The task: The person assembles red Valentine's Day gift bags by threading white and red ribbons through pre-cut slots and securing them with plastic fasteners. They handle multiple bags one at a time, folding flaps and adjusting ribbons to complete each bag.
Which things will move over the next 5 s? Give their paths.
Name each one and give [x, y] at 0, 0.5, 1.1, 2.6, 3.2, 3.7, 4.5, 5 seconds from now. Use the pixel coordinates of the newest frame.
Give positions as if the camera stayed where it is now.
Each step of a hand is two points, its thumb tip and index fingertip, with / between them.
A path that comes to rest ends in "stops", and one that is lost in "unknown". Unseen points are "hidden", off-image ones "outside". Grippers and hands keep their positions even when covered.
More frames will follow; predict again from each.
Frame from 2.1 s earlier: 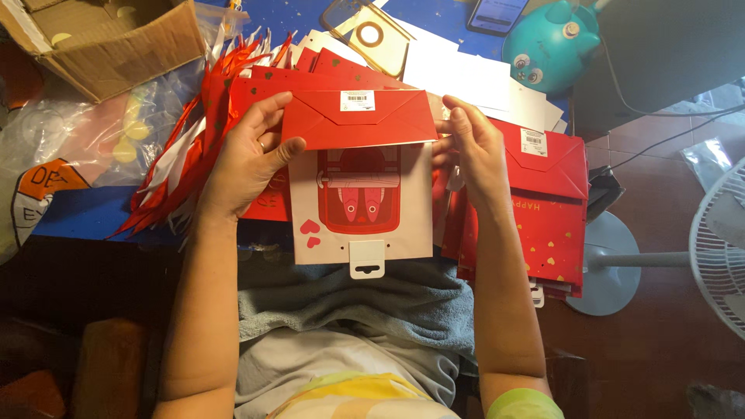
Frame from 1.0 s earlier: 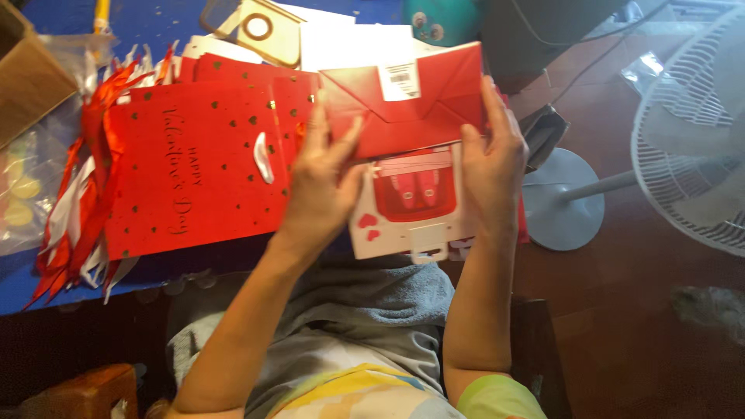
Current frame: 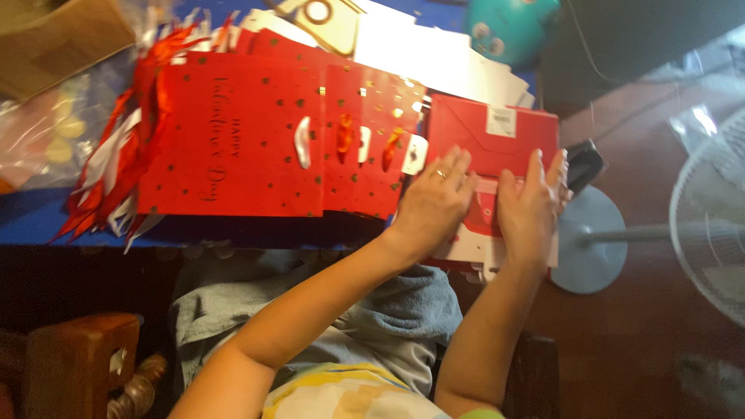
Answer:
red Happy Valentine's Day gift bag: [235, 140] [235, 140] [226, 124] [239, 129] [239, 129] [239, 130] [234, 131] [241, 131]
white satin ribbon: [303, 142] [303, 142] hidden [291, 150] [283, 151] [284, 153] [265, 130] [280, 134]
left hand: [467, 189]/[473, 164] [302, 123]/[280, 99] [283, 109]/[272, 115] [292, 113]/[287, 112] [282, 114]/[281, 114] [279, 115]/[280, 119] [250, 110]/[251, 112] [297, 125]/[290, 107]
right hand: [507, 172]/[540, 150] [354, 158]/[347, 128] [297, 106]/[290, 77] [309, 125]/[314, 98] [310, 124]/[310, 117] [311, 126]/[312, 118] [314, 125]/[318, 132] [320, 127]/[317, 115]

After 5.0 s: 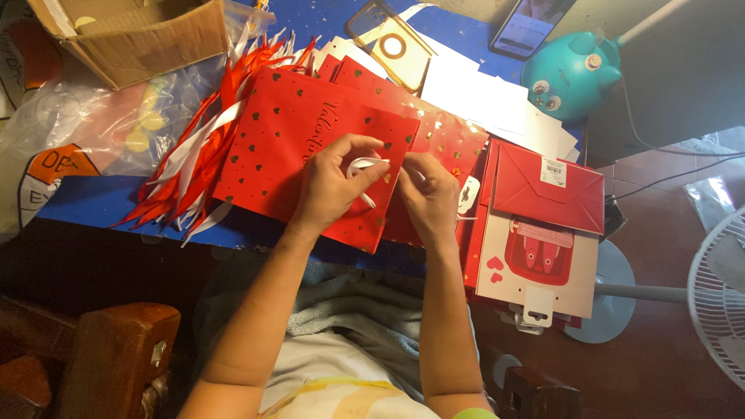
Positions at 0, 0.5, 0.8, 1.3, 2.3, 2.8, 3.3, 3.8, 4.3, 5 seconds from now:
left hand: [385, 166]/[379, 148] [383, 162]/[378, 159] [373, 156]/[369, 156] [389, 163]/[385, 143] [382, 159]/[377, 153] [386, 163]/[382, 160] [384, 162]/[381, 159] [389, 168]/[386, 151] [382, 157]/[378, 160] [389, 163]/[380, 162]
right hand: [399, 168]/[398, 157] [397, 168]/[399, 161] [397, 171]/[400, 164] [399, 169]/[398, 164] [399, 176]/[399, 164] [400, 183]/[399, 175] stops

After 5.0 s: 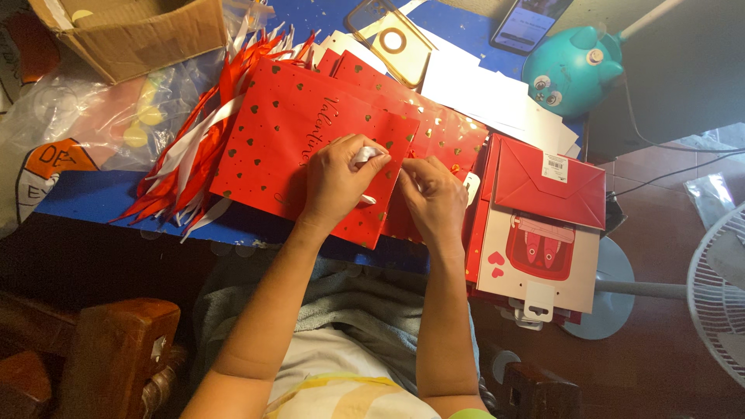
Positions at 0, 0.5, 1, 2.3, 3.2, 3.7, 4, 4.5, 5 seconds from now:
white satin ribbon: [364, 157] [362, 149] [364, 158] [355, 155] [353, 161] [357, 163] [361, 173] [351, 174] [351, 171]

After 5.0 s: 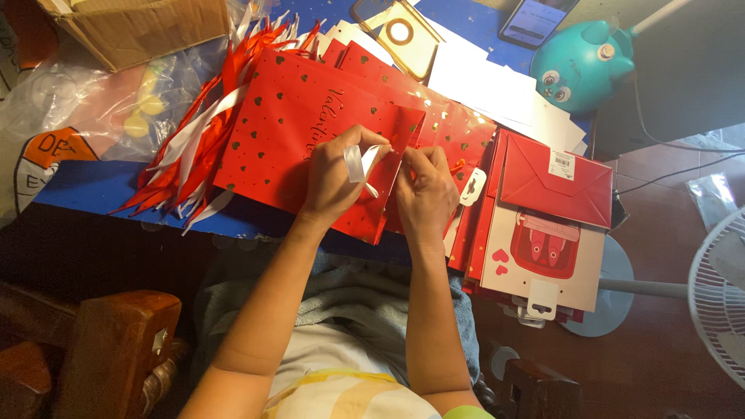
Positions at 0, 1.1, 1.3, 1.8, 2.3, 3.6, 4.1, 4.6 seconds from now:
red Happy Valentine's Day gift bag: [320, 144] [325, 143] [321, 139] [324, 134] stops
white satin ribbon: [357, 164] [279, 184] [276, 173] [286, 166] [270, 170] [280, 171] stops
left hand: [387, 149]/[382, 144] [377, 195]/[378, 189] [373, 176]/[374, 172] [376, 172]/[369, 165] [379, 170]/[381, 155] [382, 174]/[376, 167] [379, 171]/[373, 166] [381, 176]/[374, 173]
right hand: [402, 160]/[401, 154] [404, 166]/[405, 157] [394, 191]/[392, 177] [391, 189]/[394, 179] [396, 181]/[400, 172] [397, 181]/[399, 178] [391, 183]/[394, 175] [400, 181]/[404, 180]

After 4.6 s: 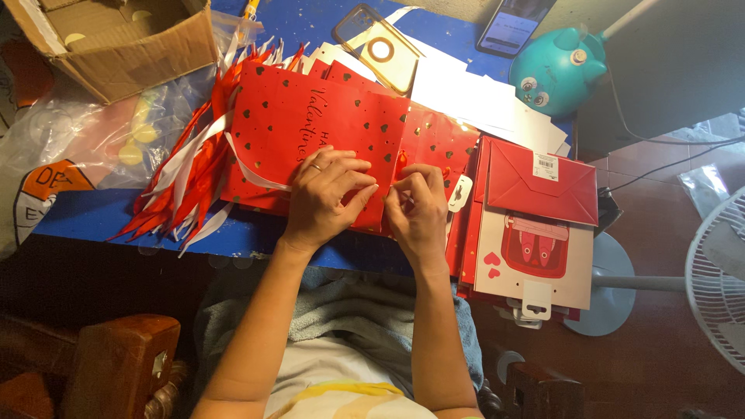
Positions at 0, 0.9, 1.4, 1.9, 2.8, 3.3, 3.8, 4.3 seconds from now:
right hand: [392, 189]/[395, 188] [391, 188]/[391, 182] [386, 190]/[388, 184] [389, 188]/[390, 179] [388, 193]/[389, 172] [391, 188]/[394, 187] [389, 187]/[388, 181] [394, 186]/[395, 176]

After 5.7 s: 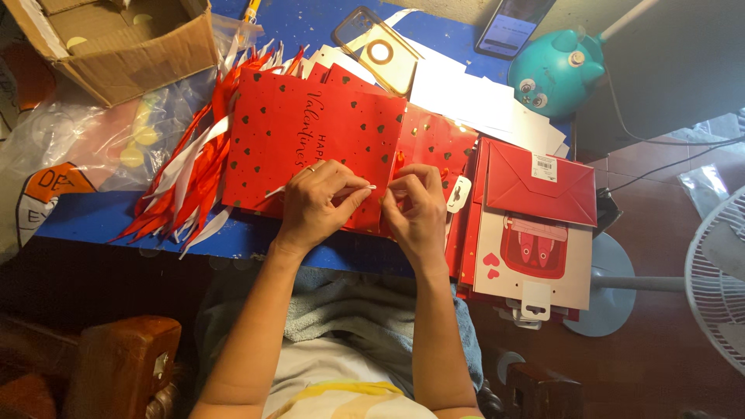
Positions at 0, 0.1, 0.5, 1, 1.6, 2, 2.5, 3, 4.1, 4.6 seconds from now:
white satin ribbon: [349, 190] [349, 189] [350, 189] [367, 188] [371, 190] [374, 187] [372, 185] stops
right hand: [387, 190]/[390, 187] [388, 189]/[391, 185] [384, 192]/[385, 182] [392, 184]/[396, 181] [391, 191]/[392, 189] [391, 189]/[392, 170] [392, 187]/[391, 179] [395, 183]/[394, 168] [392, 185]/[392, 179] [394, 187]/[398, 186]

